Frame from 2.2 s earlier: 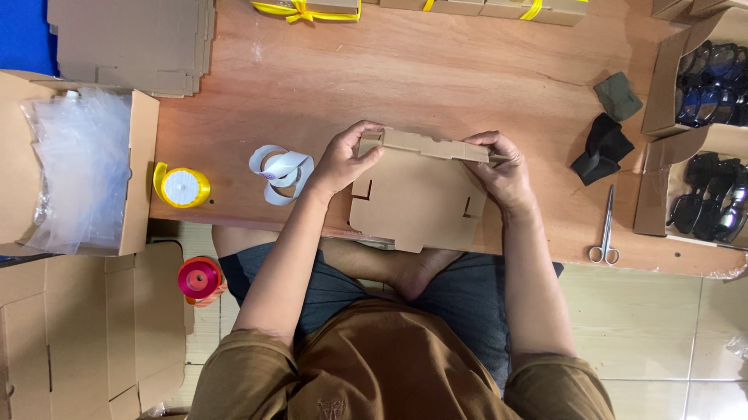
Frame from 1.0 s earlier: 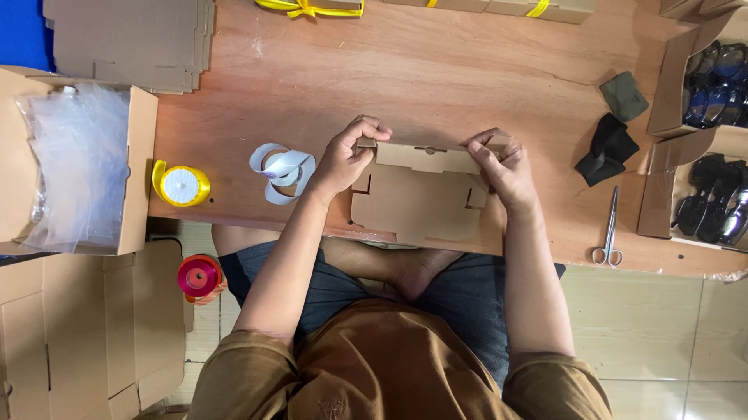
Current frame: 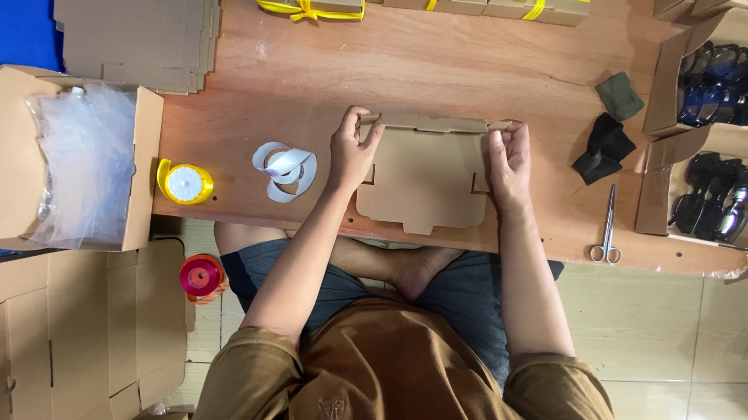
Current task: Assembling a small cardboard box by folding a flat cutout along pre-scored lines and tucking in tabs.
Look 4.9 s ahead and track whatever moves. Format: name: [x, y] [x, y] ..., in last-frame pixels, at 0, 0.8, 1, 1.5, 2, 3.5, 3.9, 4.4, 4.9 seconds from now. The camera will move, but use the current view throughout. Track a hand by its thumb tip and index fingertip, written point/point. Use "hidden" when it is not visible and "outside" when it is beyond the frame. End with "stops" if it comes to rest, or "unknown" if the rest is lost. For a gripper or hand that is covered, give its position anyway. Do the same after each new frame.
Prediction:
brown cardboard box cutout: [423, 173] [437, 131] [439, 133] [437, 154] [430, 147] [429, 153] [429, 153] [426, 148] [420, 146]
left hand: [378, 127]/[370, 117] [388, 128]/[372, 99] [385, 129]/[380, 117] [394, 125]/[384, 121] [381, 115]/[370, 117] [388, 113]/[374, 120] [386, 137]/[374, 107] [381, 129]/[375, 115] [387, 138]/[378, 112]
right hand: [495, 135]/[495, 131] [487, 139]/[511, 115] [496, 134]/[526, 116] [488, 125]/[515, 118] [484, 131]/[526, 104] [486, 125]/[509, 115] [483, 125]/[505, 115] [478, 132]/[500, 115] [467, 135]/[484, 126]

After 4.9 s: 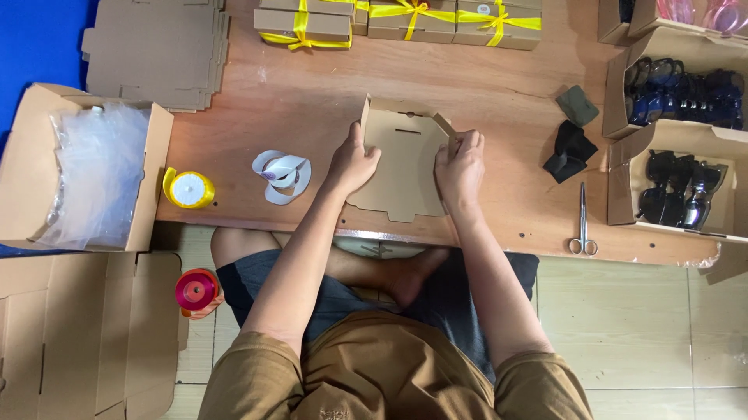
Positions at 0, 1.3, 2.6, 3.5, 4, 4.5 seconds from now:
brown cardboard box cutout: [403, 160] [400, 153] [409, 146] [417, 149] stops
left hand: [373, 153]/[365, 133] [353, 125]/[356, 114] [344, 141]/[352, 113] [362, 152]/[360, 134] [360, 151]/[360, 142] [359, 152]/[359, 142]
right hand: [443, 149]/[457, 140] [460, 155]/[459, 133] [468, 172]/[462, 146] [481, 171]/[471, 155] [482, 173]/[472, 159] [470, 177]/[465, 159]

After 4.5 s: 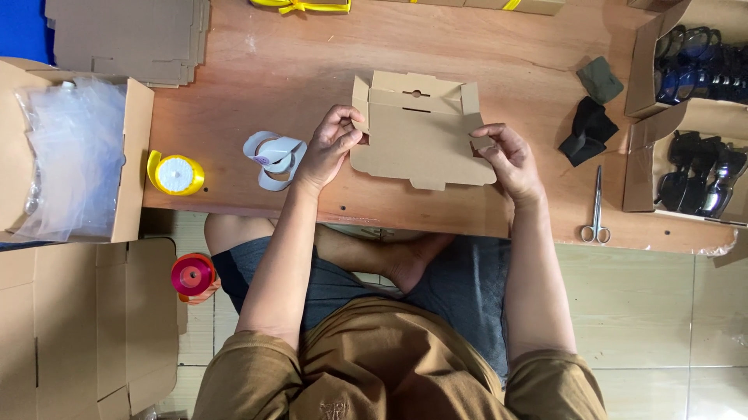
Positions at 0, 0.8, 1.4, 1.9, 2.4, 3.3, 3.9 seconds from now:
brown cardboard box cutout: [418, 132] [420, 137] [420, 136] [422, 135] [424, 135] [415, 111] [408, 108]
left hand: [358, 131]/[358, 118] [359, 129]/[361, 124] [357, 124]/[357, 125] [362, 129]/[362, 122] [363, 133]/[343, 91] [362, 134]/[337, 86] [357, 125]/[338, 88]
right hand: [478, 158]/[474, 137] [479, 140]/[478, 142] [480, 141]/[478, 140] [481, 144]/[499, 113] [480, 148]/[491, 131] [449, 172]/[490, 111] [456, 168]/[452, 143]

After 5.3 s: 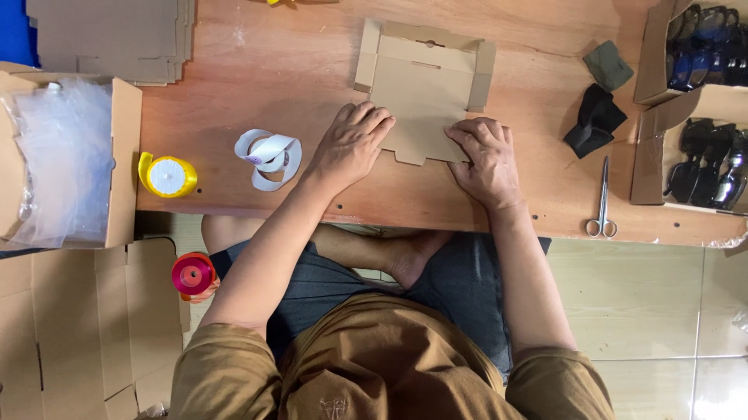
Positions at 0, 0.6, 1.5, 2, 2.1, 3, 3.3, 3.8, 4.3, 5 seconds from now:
brown cardboard box cutout: [421, 93] [443, 71] [419, 105] [420, 119] [419, 119] [425, 105] [423, 99] [422, 117] [424, 116] [431, 101]
left hand: [378, 144]/[392, 120] [403, 80]/[396, 59] [374, 144]/[386, 131] [382, 160]/[399, 142] [381, 157]/[397, 145] [392, 133]/[382, 118] [388, 126]/[387, 116] [363, 160]/[386, 121] [367, 160]/[382, 135] [384, 132]/[381, 125]
right hand: [452, 151]/[446, 131] [492, 95]/[499, 91] [464, 141]/[460, 131] [462, 169]/[440, 153] [459, 170]/[440, 152] [455, 144]/[464, 131] [451, 134]/[460, 124] [446, 172]/[444, 143] [455, 154]/[455, 144] [461, 145]/[471, 143]

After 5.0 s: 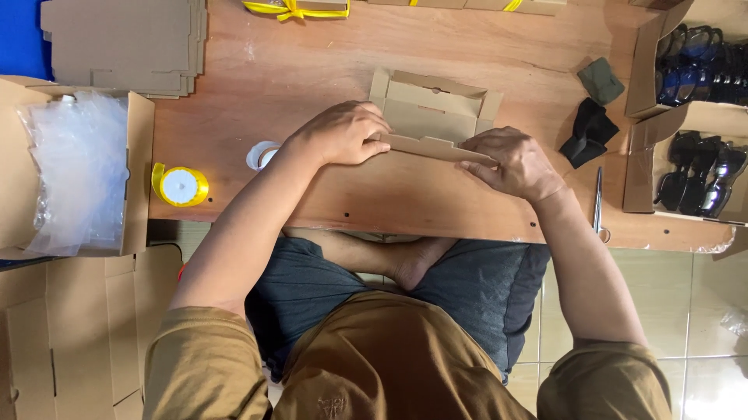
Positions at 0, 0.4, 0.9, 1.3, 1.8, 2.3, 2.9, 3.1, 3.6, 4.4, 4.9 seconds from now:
brown cardboard box cutout: [434, 118] [435, 119] [439, 116] [441, 112] [442, 111] [432, 132] [432, 135] [433, 133] [432, 128] [431, 140] [434, 151]
left hand: [387, 147]/[383, 139] [388, 141]/[386, 116] [392, 123]/[388, 96] [394, 112]/[380, 85] [396, 110]/[380, 82] [370, 159]/[374, 151] [366, 172]/[374, 156] [358, 164]/[373, 151] [371, 139]/[369, 133] [383, 120]/[373, 101] [389, 121]/[382, 111]
right hand: [463, 161]/[473, 159] [476, 162]/[481, 144] [474, 151]/[482, 133] [472, 146]/[482, 129] [470, 142]/[487, 122] [462, 185]/[462, 179] [488, 186]/[477, 159] [495, 169]/[489, 158] [494, 151]/[499, 139] [478, 131]/[495, 105] [478, 137]/[488, 123]

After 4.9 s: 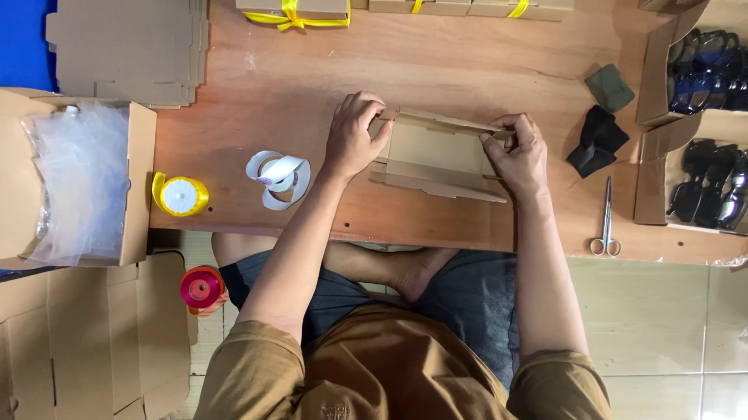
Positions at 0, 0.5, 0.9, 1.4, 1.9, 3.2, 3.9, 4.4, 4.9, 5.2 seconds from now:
brown cardboard box cutout: [437, 154] [435, 156] [433, 158] [430, 158] [430, 155] [427, 157] [430, 163] [431, 165] stops
left hand: [391, 124]/[384, 115] [391, 113]/[385, 110] [399, 133]/[381, 113] [397, 134]/[385, 108] [399, 120]/[383, 108] [393, 128]/[386, 123] [389, 137]/[385, 135] [393, 141]/[391, 137] [395, 137]/[392, 133] [394, 142]/[390, 140]
right hand: [482, 140]/[492, 126] [478, 142]/[490, 130] [487, 147]/[487, 130] [469, 147]/[486, 131] [476, 139]/[500, 119] [480, 139]/[487, 129] [481, 146]/[472, 139] [480, 147]/[467, 141] stops

